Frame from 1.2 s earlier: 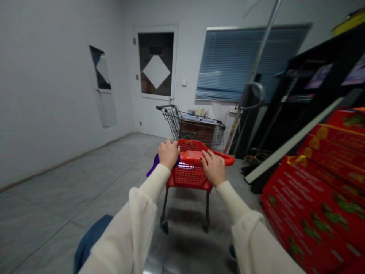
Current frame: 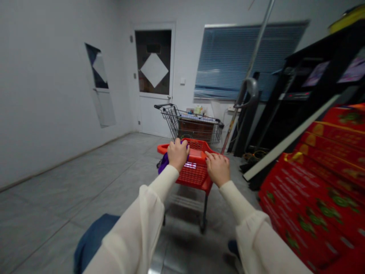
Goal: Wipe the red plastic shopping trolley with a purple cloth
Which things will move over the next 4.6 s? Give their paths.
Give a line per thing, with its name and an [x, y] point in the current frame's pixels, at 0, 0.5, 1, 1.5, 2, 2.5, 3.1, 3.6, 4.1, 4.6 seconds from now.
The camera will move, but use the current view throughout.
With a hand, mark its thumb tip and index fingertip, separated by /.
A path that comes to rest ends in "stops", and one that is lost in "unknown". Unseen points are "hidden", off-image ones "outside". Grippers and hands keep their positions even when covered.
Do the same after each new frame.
red plastic shopping trolley: [193, 166] [192, 165] [194, 166] [195, 165] [194, 163] [194, 165] [196, 166] [198, 166] [200, 170] [199, 171]
purple cloth: [167, 161] [176, 156] [180, 155] [182, 157] [183, 157] [179, 160] [181, 161] [173, 158] [163, 164] [160, 167]
left hand: [188, 146]/[185, 145] [181, 143]/[178, 142] [184, 143]/[181, 142] [186, 143]/[182, 142] [188, 146]/[185, 145] [185, 145]/[182, 144] [186, 146]/[183, 145] [175, 145]/[172, 145] [177, 169]/[183, 166] [184, 160]/[185, 160]
right hand: [207, 158]/[206, 153] [211, 161]/[205, 157] [205, 161]/[202, 157] [206, 162]/[203, 154] [199, 164]/[199, 154] [199, 168]/[201, 157] [202, 162]/[202, 160] [192, 162]/[192, 159] [189, 164]/[189, 160] [195, 169]/[193, 164]

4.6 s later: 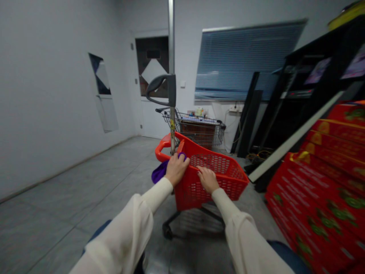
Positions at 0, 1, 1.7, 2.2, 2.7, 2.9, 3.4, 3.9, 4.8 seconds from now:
red plastic shopping trolley: [202, 174] [200, 174] [198, 172] [197, 173] [197, 172] [196, 171] [195, 170] [194, 168] [193, 166]
purple cloth: [163, 170] [163, 170] [166, 171] [166, 174] [164, 173] [177, 178] [180, 180] stops
left hand: [186, 163]/[187, 163] [188, 159]/[188, 160] [189, 161]/[188, 161] [190, 163]/[187, 162] [187, 162]/[185, 161] [198, 169]/[195, 168] [201, 170]/[198, 169] stops
right hand: [198, 172]/[196, 167] [203, 176]/[202, 170] [206, 178]/[206, 174] [203, 180]/[203, 172] [208, 181]/[208, 175] [209, 183]/[209, 176] [211, 186]/[212, 177] [210, 185]/[210, 176] [209, 190]/[210, 181]

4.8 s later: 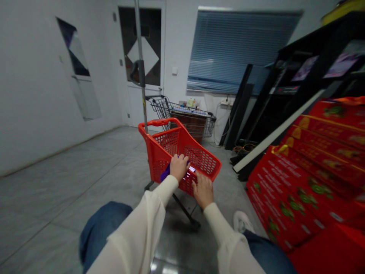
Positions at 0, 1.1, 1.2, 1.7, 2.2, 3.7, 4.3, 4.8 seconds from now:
purple cloth: [168, 172] [188, 176] [181, 172] [186, 171] [188, 174] [174, 181] [169, 182] [155, 187]
left hand: [189, 164]/[186, 162] [193, 168]/[191, 166] [189, 163]/[186, 162] [191, 165]/[188, 163] [194, 167]/[191, 165] [179, 170]/[177, 168] [172, 172]/[171, 169] [176, 176]/[174, 174]
right hand: [195, 181]/[196, 172] [199, 181]/[196, 179] [198, 181]/[196, 179] [198, 181]/[196, 179] [201, 179]/[197, 178] [184, 181]/[184, 180] [185, 182]/[186, 183] [183, 179]/[187, 180]

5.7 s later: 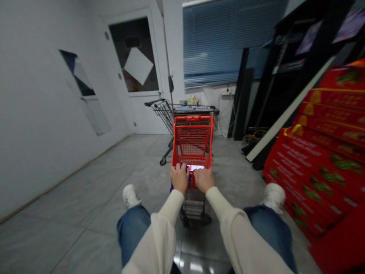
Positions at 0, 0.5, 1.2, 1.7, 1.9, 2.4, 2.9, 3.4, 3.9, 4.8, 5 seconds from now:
purple cloth: [188, 176] [191, 178] [169, 182] [178, 171] [178, 173] [177, 177] [181, 181] [174, 174] [180, 175] [183, 174] [191, 180]
left hand: [185, 168]/[183, 166] [191, 168]/[189, 167] [186, 167]/[186, 164] [183, 167]/[182, 165] [181, 171]/[181, 168] [171, 175]/[171, 173] [175, 176]/[175, 175] [169, 173]/[169, 173] [180, 176]/[179, 175] [180, 173]/[179, 173] [184, 175]/[183, 175]
right hand: [195, 173]/[195, 174] [199, 172]/[200, 174] [199, 172]/[198, 172] [198, 173]/[199, 175] [195, 174]/[195, 174] [189, 182]/[179, 171] [191, 180]/[178, 171] [189, 176]/[178, 167] [186, 175]/[178, 165] [195, 170]/[192, 170] [195, 170]/[192, 170]

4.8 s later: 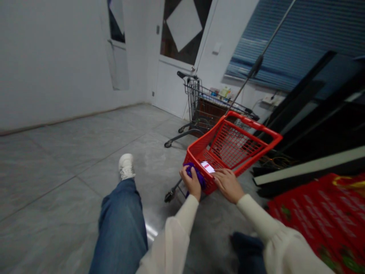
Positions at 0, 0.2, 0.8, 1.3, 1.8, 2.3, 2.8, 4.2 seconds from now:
red plastic shopping trolley: [225, 154] [225, 155] [227, 153] [226, 157] [232, 161] [237, 164] stops
purple cloth: [196, 174] [202, 184] [193, 167] [192, 164] [179, 163] [196, 170] [202, 177] [189, 167]
left hand: [192, 171]/[190, 169] [197, 176]/[195, 174] [190, 163]/[189, 161] [196, 158]/[196, 154] [203, 158]/[204, 155] [203, 161]/[201, 158] [209, 167]/[205, 164] [200, 158]/[197, 155]
right hand: [214, 178]/[208, 174] [215, 177]/[208, 174] [215, 179]/[208, 172] [214, 178]/[207, 172] [211, 184]/[206, 178] [220, 179]/[215, 177] [220, 178]/[217, 179] [225, 168]/[223, 171]

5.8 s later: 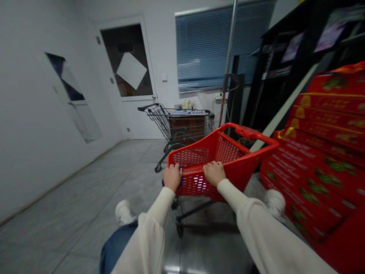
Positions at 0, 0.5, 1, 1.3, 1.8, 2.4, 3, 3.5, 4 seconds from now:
red plastic shopping trolley: [214, 164] [213, 164] [213, 165] [213, 166] [211, 167] [208, 169] [201, 166] [195, 169] [191, 170]
purple cloth: [179, 180] [178, 178] [170, 183] [177, 178] [186, 177] [181, 176] [192, 173] stops
left hand: [182, 169]/[178, 168] [180, 168]/[178, 167] [184, 166]/[182, 165] [179, 166]/[176, 165] [187, 165]/[185, 164] [184, 164]/[181, 163] [192, 162]/[190, 161] stops
right hand: [204, 167]/[206, 171] [200, 167]/[203, 171] [196, 168]/[197, 170] [203, 168]/[201, 164] [203, 168]/[200, 168] [209, 167]/[206, 164] [201, 166]/[197, 165] [207, 166]/[204, 163] [205, 166]/[202, 162]

